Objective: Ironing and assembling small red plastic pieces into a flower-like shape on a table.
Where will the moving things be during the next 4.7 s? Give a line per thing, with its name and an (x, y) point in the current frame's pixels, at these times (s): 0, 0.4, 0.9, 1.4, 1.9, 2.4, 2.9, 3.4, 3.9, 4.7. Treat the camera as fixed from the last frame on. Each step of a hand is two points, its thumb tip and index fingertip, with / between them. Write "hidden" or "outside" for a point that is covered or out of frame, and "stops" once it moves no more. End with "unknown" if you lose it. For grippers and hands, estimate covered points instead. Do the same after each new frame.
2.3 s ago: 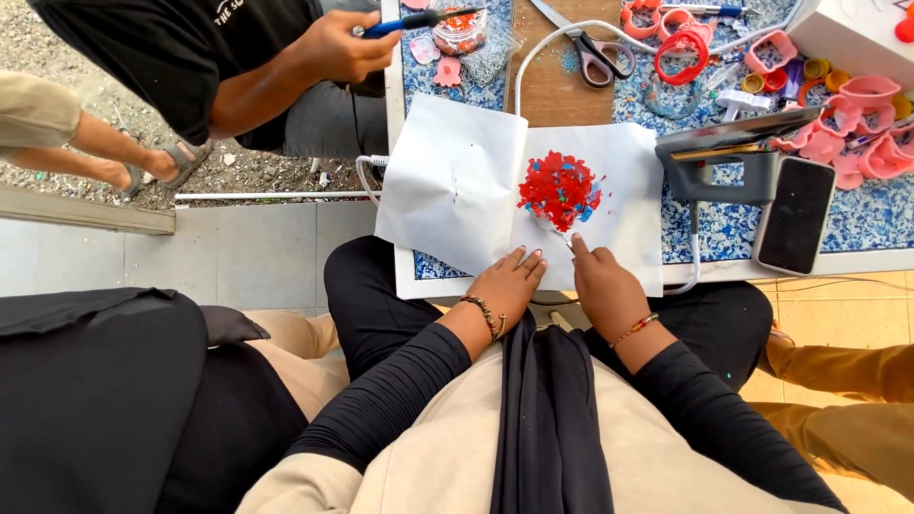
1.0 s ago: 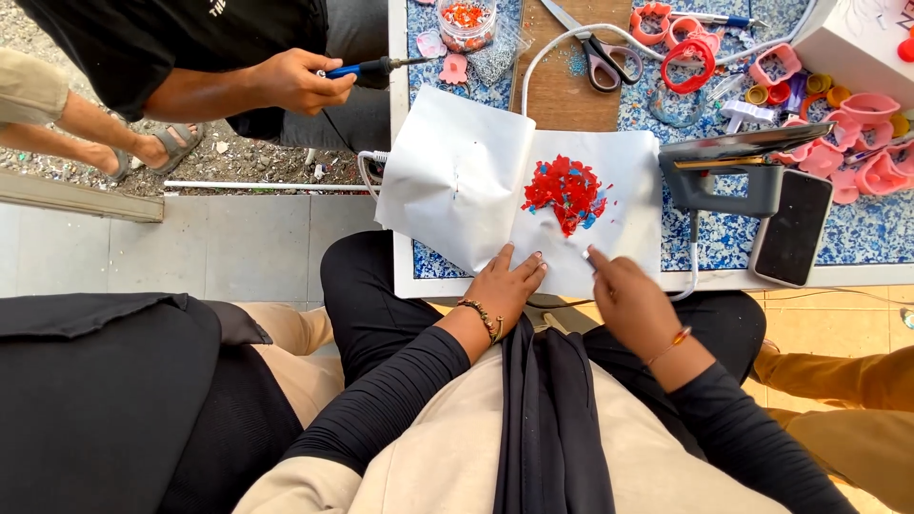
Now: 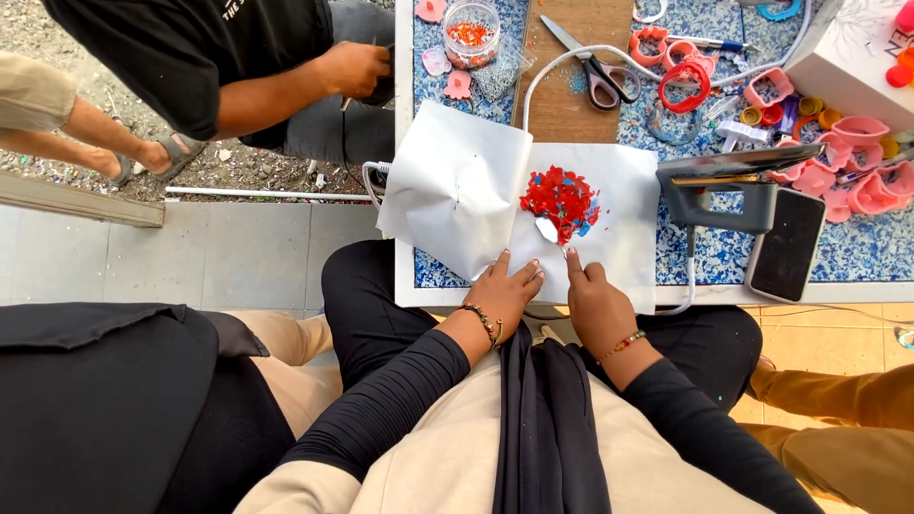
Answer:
small metal spatula with dark handle: (564, 250) (578, 236) (592, 248) (617, 250) (586, 277) (624, 261) (608, 252) (625, 273) (631, 253) (603, 263)
left hand: (515, 299)/(541, 271) (513, 300)/(541, 273) (519, 303)/(540, 277) (518, 302)/(547, 275) (521, 309)/(551, 276) (524, 311)/(564, 276) (525, 312)/(556, 279) (541, 309)/(575, 278) (536, 311)/(569, 281) (535, 313)/(566, 279)
right hand: (573, 288)/(571, 251) (590, 253)/(579, 243) (610, 271)/(595, 254) (642, 265)/(613, 258) (597, 311)/(595, 278) (638, 279)/(630, 257) (619, 273)/(618, 257) (654, 291)/(633, 281) (648, 265)/(640, 253) (609, 290)/(610, 264)

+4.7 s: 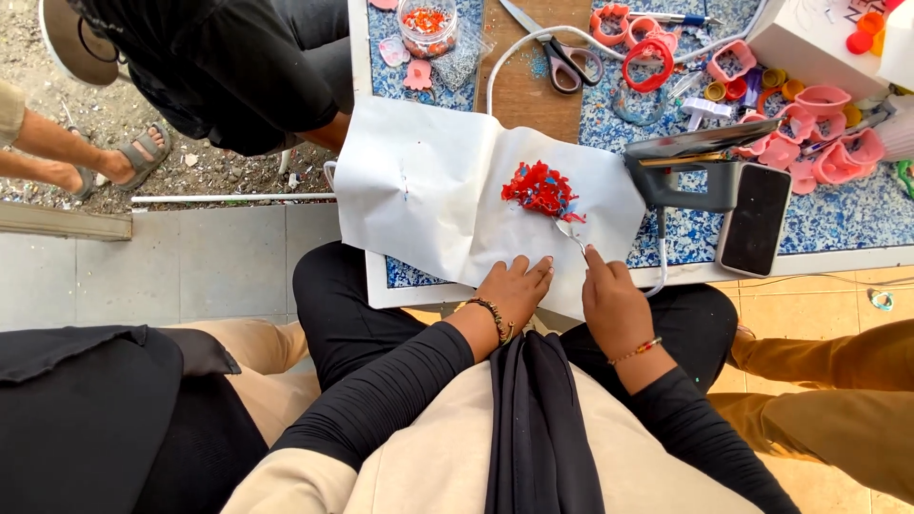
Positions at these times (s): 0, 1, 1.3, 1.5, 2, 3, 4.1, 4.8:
white parchment paper sheet: (484, 207) (498, 209) (492, 207) (493, 208) (503, 213) (499, 210) stops
small metal spatula with dark handle: (584, 250) (590, 223) (615, 193) (611, 184) (557, 256) (542, 238) (558, 232) (543, 245)
left hand: (519, 303)/(549, 267) (528, 299)/(546, 283) (533, 307)/(549, 282) (524, 292)/(545, 263) (497, 278)/(512, 250) (488, 278)/(515, 252) stops
right hand: (591, 276)/(591, 250) (602, 242)/(593, 228) (629, 191)/(633, 193) (629, 186)/(625, 182) (567, 287)/(561, 253) (550, 274)/(549, 239) (566, 249)/(563, 227) (554, 273)/(555, 241)

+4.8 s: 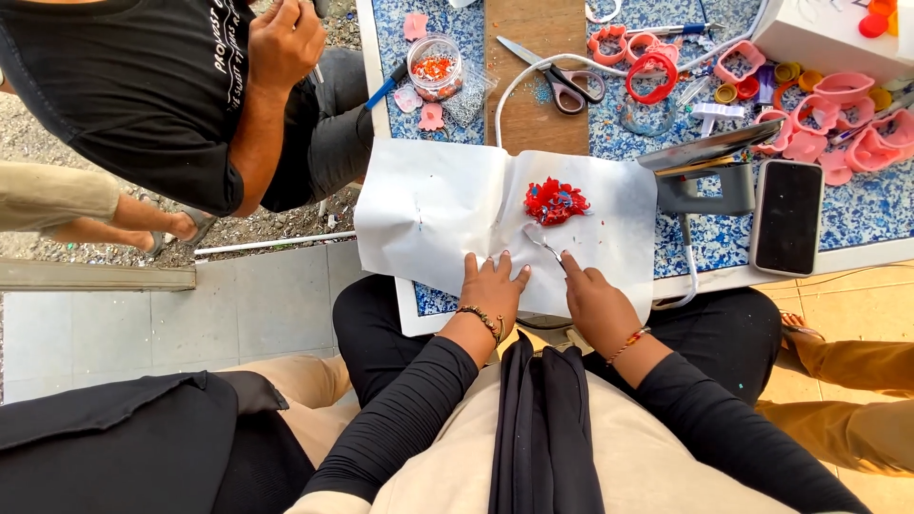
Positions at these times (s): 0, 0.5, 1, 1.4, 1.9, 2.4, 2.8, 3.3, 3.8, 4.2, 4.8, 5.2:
white parchment paper sheet: (506, 228) (501, 228) (504, 226) (499, 221) (493, 224) (495, 232) (507, 224) (496, 214) (513, 172) (496, 173) (504, 183) (501, 185)
small metal spatula with dark handle: (556, 256) (573, 237) (618, 260) (623, 273) (594, 245) (626, 253) (618, 270) (605, 282) (607, 288) (650, 247) (643, 238) (620, 235)
clump of red and blue plastic pieces: (554, 203) (555, 203) (561, 216) (556, 208) (547, 213) (543, 219) (543, 219) (538, 216) (556, 209) (555, 213) (555, 213) (555, 222)
left hand: (502, 297)/(526, 265) (497, 296)/(524, 266) (491, 292)/(510, 277) (563, 307)/(581, 279) (560, 313)/(582, 285) (453, 243)/(444, 224) (358, 190)/(334, 177) (364, 141)/(354, 142) (533, 117)/(549, 58) (561, 294)/(588, 270) (469, 205)/(465, 179) (425, 175)/(382, 145)
right hand: (568, 283)/(567, 251) (591, 252)/(576, 239) (645, 279)/(626, 266) (637, 297)/(635, 273) (606, 283)/(603, 252) (631, 280)/(635, 256) (627, 297)/(627, 273) (618, 308)/(618, 282) (614, 310)/(615, 283) (657, 271)/(659, 244) (635, 250)/(641, 241) (613, 258)/(628, 235)

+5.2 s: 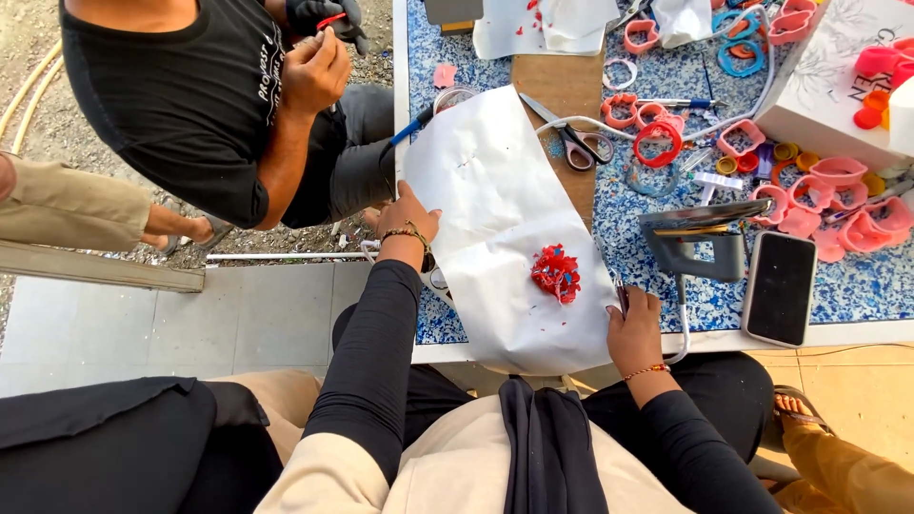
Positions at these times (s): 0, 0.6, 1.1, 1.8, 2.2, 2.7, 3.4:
white parchment paper sheet: (507, 231) (538, 225) (558, 211) (538, 207) stops
small metal spatula with dark handle: (618, 288) (620, 294) (597, 297) (572, 310) (556, 296) (546, 328) (539, 314)
left hand: (435, 214)/(397, 182) (493, 158)/(488, 137) (529, 231)/(533, 213) (525, 363)/(541, 332) (522, 363)/(543, 333) stops
right hand: (611, 311)/(626, 290) (609, 315)/(624, 300) (590, 320)/(607, 301) (579, 338)/(576, 310) (561, 330)/(558, 297) (561, 355)/(549, 318) (558, 348)/(547, 309)

